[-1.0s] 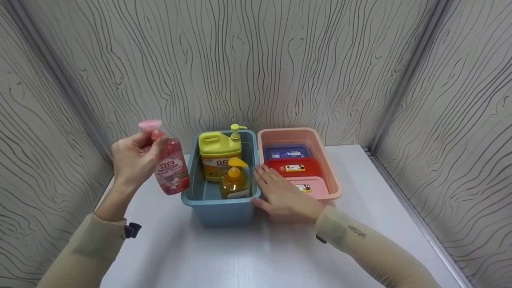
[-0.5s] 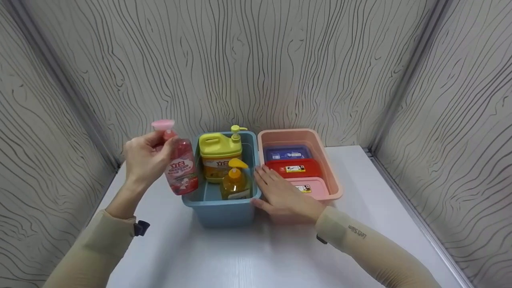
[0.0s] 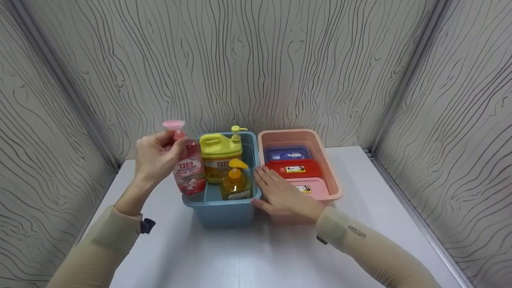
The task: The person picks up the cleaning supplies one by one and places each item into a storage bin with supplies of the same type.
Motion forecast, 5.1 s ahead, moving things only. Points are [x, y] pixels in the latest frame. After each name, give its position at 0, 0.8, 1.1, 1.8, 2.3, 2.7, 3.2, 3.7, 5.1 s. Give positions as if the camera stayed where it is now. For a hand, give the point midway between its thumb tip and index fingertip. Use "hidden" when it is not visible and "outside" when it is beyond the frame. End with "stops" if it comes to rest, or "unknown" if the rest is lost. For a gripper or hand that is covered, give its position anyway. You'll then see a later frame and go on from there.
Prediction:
pink pump bottle: [188, 165] [199, 169] [201, 171] [204, 177] [204, 181] [205, 185] [206, 188] [206, 191] [206, 193]
left hand: [193, 144] [205, 150] [209, 153] [212, 159] [213, 163] [214, 170] [215, 174] [216, 179] [216, 186]

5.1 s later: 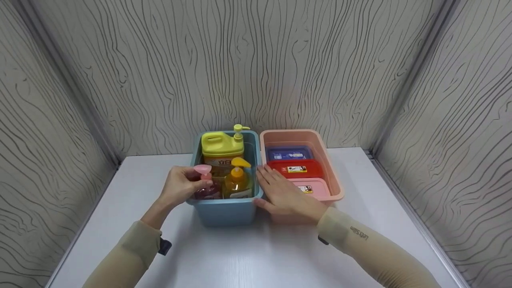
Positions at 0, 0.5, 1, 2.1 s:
left hand: [218, 185] [219, 186] [221, 185] [206, 177]
right hand: [260, 193] [260, 194] [260, 193] [275, 190]

